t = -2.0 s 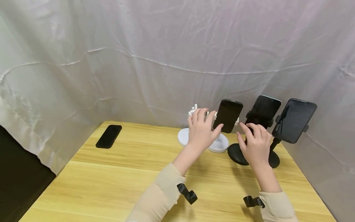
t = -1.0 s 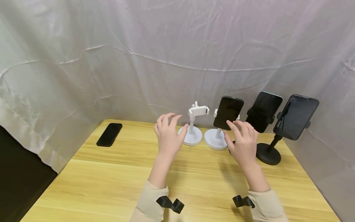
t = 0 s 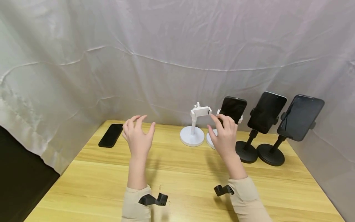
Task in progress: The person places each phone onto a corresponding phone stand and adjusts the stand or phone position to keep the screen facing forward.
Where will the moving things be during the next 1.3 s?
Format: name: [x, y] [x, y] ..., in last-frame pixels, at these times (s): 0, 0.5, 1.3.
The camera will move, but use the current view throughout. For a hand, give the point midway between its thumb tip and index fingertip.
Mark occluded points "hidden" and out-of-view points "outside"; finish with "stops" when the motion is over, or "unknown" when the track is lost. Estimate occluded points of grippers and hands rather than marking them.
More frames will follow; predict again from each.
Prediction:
left hand: [152, 120] [138, 122] [126, 131]
right hand: [211, 120] [205, 116] [204, 111]

